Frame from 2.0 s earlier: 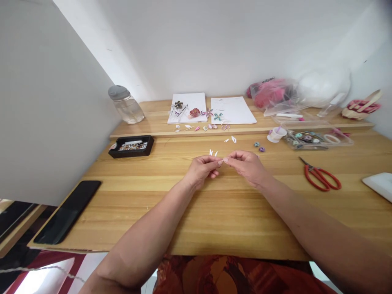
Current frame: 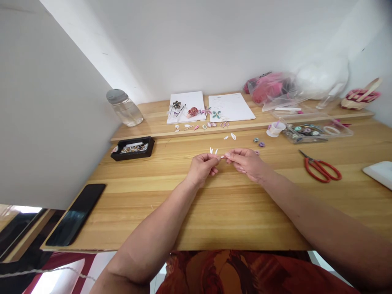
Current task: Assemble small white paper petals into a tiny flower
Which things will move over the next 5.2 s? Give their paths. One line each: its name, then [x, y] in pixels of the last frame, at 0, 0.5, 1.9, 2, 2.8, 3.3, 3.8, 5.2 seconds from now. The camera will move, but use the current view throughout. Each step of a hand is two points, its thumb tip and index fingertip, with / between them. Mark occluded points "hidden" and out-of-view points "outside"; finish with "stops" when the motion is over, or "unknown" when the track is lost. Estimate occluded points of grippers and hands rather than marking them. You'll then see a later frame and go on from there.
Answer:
right hand: [224, 153]/[227, 161] [223, 156]/[226, 159] [223, 156]/[227, 159] [222, 156]/[227, 159] [223, 157]/[228, 160] [222, 157]/[227, 161] [231, 143]/[225, 157] [224, 154]/[226, 157]

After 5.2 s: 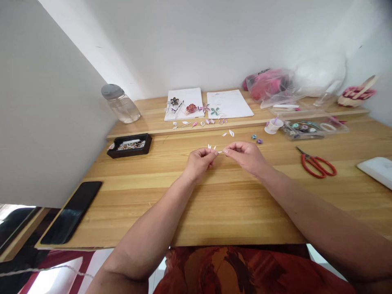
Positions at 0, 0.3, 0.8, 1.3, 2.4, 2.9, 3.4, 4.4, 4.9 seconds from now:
small white petal on thin wire: [220, 152] [218, 150] [227, 158] [229, 160] [216, 146] [219, 148] [216, 147] [220, 152] [220, 153]
left hand: [222, 152]/[217, 156] [220, 150]/[216, 154] [227, 159]/[224, 159] [230, 159]/[224, 166] [215, 146]/[213, 149] [220, 149]/[217, 151] [216, 147]/[213, 151] [224, 152]/[220, 155] [224, 154]/[221, 155]
right hand: [223, 150]/[224, 153] [236, 134]/[223, 144] [246, 134]/[217, 139] [242, 139]/[214, 143] [223, 154]/[224, 152] [220, 155]/[218, 151] [223, 153]/[224, 154] [226, 151]/[222, 151] [225, 151]/[223, 152]

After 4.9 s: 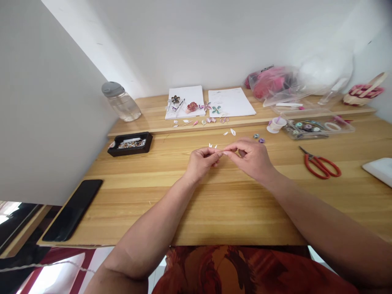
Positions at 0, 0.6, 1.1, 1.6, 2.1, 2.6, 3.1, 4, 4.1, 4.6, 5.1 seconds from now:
right hand: [227, 151]/[224, 151] [226, 151]/[224, 152] [226, 151]/[224, 152] [228, 153]/[225, 155] [229, 153]/[229, 157] [229, 153]/[230, 157] [227, 154]/[224, 151] [226, 153]/[227, 155] stops

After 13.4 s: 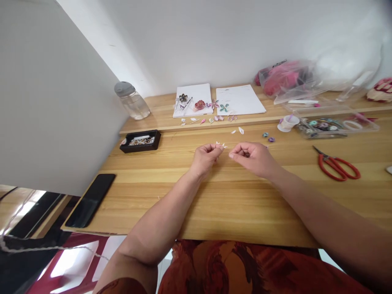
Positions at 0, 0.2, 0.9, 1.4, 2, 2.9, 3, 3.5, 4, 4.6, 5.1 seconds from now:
small white petal on thin wire: [224, 146] [228, 152] [224, 146] [233, 156] [226, 146] [231, 154] [228, 152] [227, 147] [225, 147] stops
left hand: [227, 146]/[222, 150] [230, 149]/[224, 153] [227, 146]/[222, 151] [235, 154]/[229, 158] [228, 147]/[223, 151] [233, 154]/[227, 157] [231, 151]/[224, 156] [228, 146]/[223, 152] [227, 144]/[223, 150] [227, 146]/[222, 150] [226, 144]/[220, 149]
right hand: [230, 155]/[233, 158] [232, 155]/[234, 157] [231, 155]/[234, 158] [235, 147]/[238, 149] [231, 148]/[233, 152] [234, 149]/[234, 150] [231, 154]/[230, 155] [229, 157]/[231, 162] [229, 156]/[231, 163] [238, 150]/[231, 149] [233, 147]/[236, 156]

